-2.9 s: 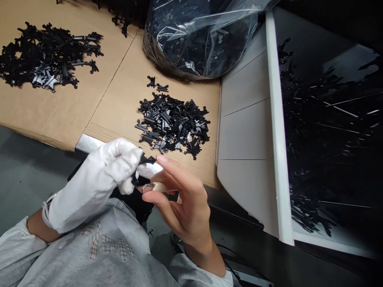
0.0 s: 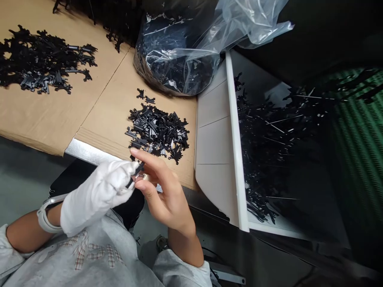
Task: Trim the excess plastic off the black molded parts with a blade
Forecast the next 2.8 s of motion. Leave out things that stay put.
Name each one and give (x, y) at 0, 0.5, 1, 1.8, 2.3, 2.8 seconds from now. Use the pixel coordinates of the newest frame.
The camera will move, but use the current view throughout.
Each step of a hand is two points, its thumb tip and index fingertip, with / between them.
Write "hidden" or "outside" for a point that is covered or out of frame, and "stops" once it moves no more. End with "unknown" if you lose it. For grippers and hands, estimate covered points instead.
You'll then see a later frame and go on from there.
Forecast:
metal trimming blade: (142, 179) (140, 182) (136, 178) (139, 180) (141, 179) (174, 167)
right hand: (130, 181)/(122, 150) (130, 186)/(119, 157) (127, 181)/(113, 154) (132, 184)/(137, 148) (133, 183)/(128, 156) (154, 172)/(143, 158)

